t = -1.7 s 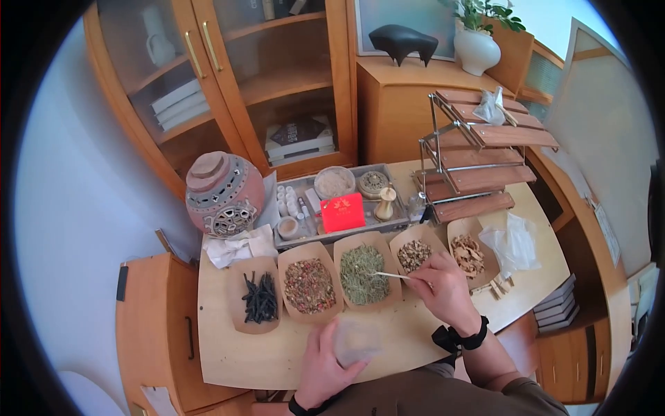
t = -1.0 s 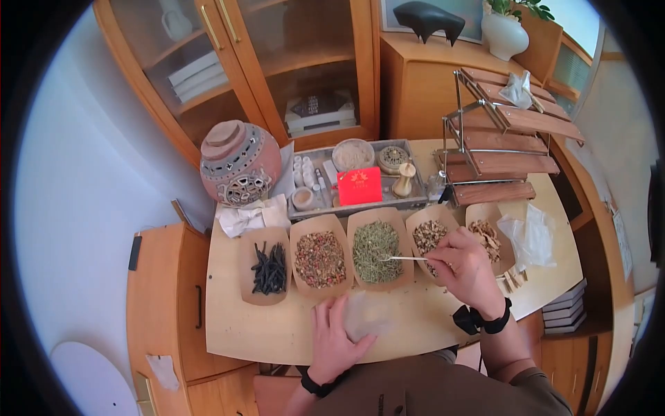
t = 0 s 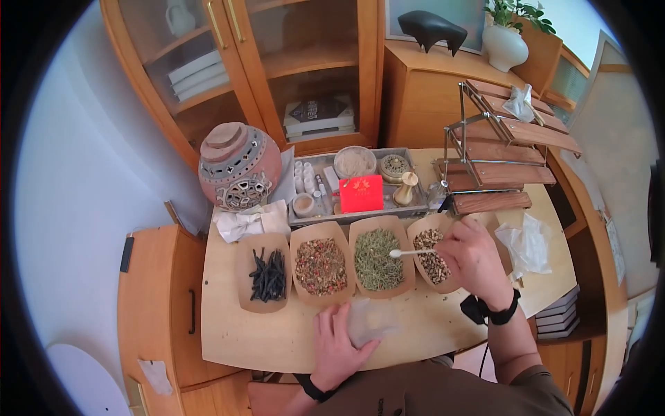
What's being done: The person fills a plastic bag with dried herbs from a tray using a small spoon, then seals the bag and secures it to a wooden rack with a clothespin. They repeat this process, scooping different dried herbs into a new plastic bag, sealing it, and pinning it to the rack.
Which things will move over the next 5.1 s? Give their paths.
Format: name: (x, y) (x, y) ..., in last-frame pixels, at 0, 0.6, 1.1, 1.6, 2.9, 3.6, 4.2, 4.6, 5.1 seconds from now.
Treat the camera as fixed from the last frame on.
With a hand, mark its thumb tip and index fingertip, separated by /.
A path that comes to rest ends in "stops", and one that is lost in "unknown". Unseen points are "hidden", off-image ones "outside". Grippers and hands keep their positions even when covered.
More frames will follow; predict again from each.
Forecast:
small white spoon: (414, 252) (392, 253) (408, 255) (394, 299) (418, 265) (398, 263) (414, 283) (406, 289) (418, 275)
small translucent bag: (371, 321) (369, 323) (372, 322) (372, 323) (314, 342) (360, 329) (374, 321) stops
left hand: (377, 338)/(346, 304) (375, 340)/(346, 304) (377, 339)/(348, 304) (379, 336)/(348, 303) (343, 340)/(293, 315) (370, 338)/(333, 306) (373, 336)/(352, 307) stops
right hand: (446, 257)/(443, 255) (410, 253)/(409, 248) (431, 256)/(428, 252) (430, 292)/(425, 289) (446, 263)/(444, 263) (422, 265)/(420, 263) (442, 285)/(439, 278) (443, 289)/(439, 283) (446, 274)/(444, 276)

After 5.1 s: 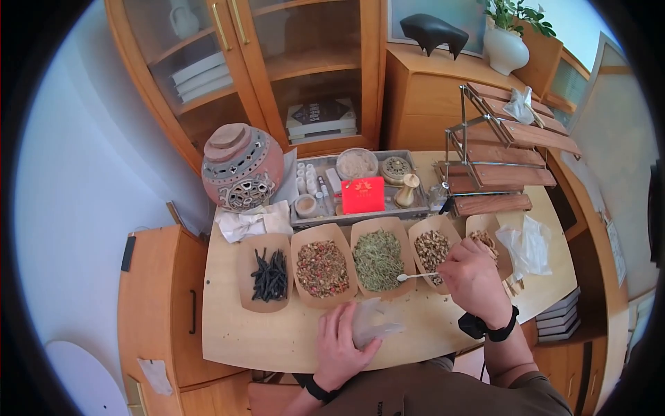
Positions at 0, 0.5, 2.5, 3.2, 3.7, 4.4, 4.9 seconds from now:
small white spoon: (419, 276) (398, 271) (416, 265) (415, 267) (407, 278) (395, 287) (414, 268)
right hand: (447, 275)/(445, 276) (417, 272)/(415, 269) (446, 271)/(445, 265) (443, 270)/(442, 265) (436, 280)/(434, 276) (425, 290)/(423, 287) (444, 274)/(444, 270)

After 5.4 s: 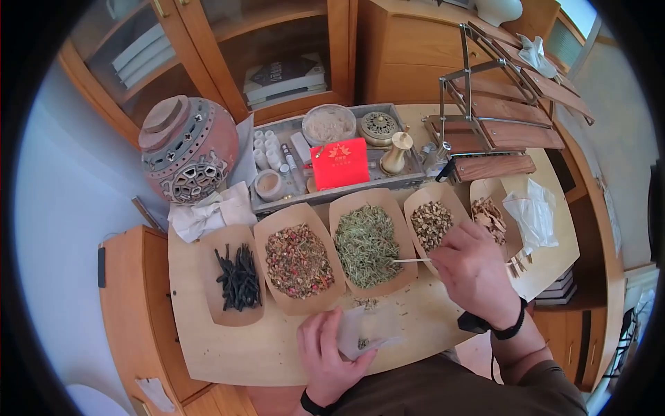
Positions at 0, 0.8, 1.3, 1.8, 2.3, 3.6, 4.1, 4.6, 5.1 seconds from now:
small white spoon: (412, 260) (412, 256) (415, 271) (396, 248) (393, 253) (408, 240) (431, 242) (419, 263) (415, 262)
right hand: (443, 266)/(443, 264) (443, 258)/(441, 254) (460, 269)/(455, 267) (423, 236)/(419, 234) (430, 246)/(425, 242) (444, 240)/(442, 236) (464, 249)/(464, 249) (450, 265)/(452, 265) (441, 267)/(443, 267)

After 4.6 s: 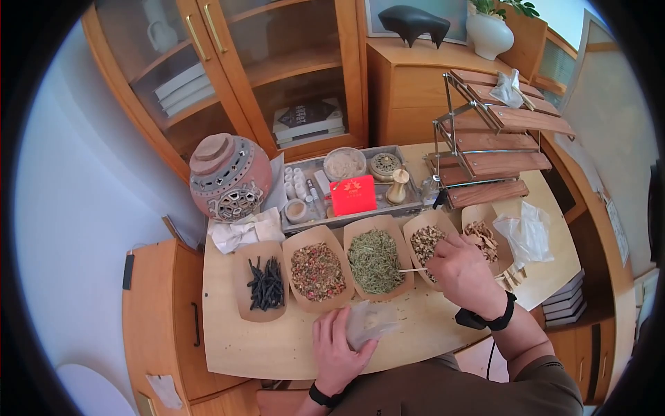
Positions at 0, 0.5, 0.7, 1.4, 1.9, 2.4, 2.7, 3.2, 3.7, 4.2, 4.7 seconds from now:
small white spoon: (412, 270) (410, 271) (409, 272) (408, 270) (405, 267) (408, 263) (412, 269) (393, 302) (411, 276) (401, 277) (403, 266)
right hand: (438, 272)/(440, 272) (432, 275)/(434, 275) (429, 274)/(431, 275) (427, 275)/(428, 272) (426, 272)/(425, 268) (430, 269)/(430, 267) (436, 273)/(435, 270) (434, 304)/(428, 296) (448, 280)/(443, 276) (424, 281)/(424, 281) (426, 270)/(426, 266)

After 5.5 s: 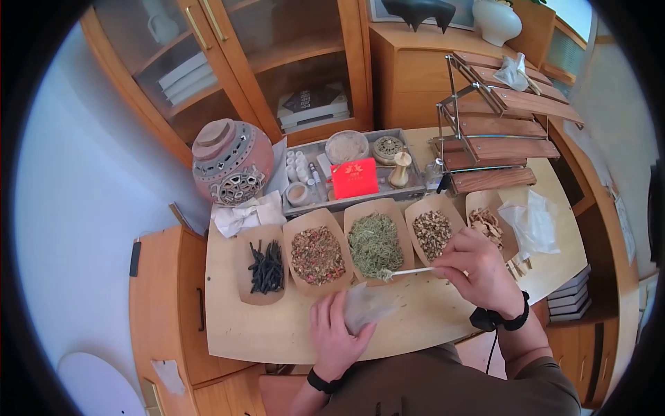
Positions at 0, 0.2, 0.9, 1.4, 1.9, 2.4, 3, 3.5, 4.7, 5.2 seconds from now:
small white spoon: (409, 271) (390, 294) (401, 259) (396, 253) (407, 251) (409, 270) (406, 269) (401, 281) (396, 245) (403, 268)
right hand: (442, 270)/(440, 265) (434, 287)/(424, 283) (427, 261)/(430, 261) (421, 257)/(420, 253) (433, 257)/(432, 254) (440, 271)/(439, 269) (439, 272)/(438, 269) (435, 277)/(431, 272) (418, 247)/(417, 244) (435, 263)/(432, 259)

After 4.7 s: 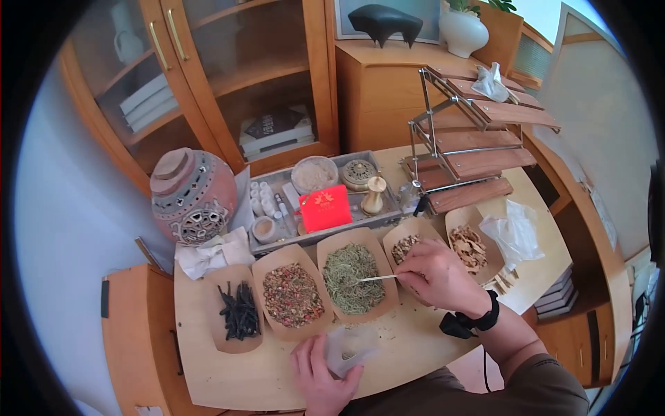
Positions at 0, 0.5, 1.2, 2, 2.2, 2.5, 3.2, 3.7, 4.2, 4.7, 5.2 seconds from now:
small white spoon: (378, 278) (390, 304) (370, 263) (376, 280) (381, 275) (388, 277) (378, 325) (387, 296) (373, 293) (377, 285) (384, 332)
right hand: (402, 278)/(401, 274) (424, 294)/(420, 290) (403, 258)/(404, 257) (397, 279)/(395, 278) (407, 275)/(405, 273) (416, 277)/(414, 274) (423, 316)/(415, 311) (430, 297)/(423, 294) (403, 292)/(402, 290) (407, 286)/(405, 282) (427, 317)/(420, 314)

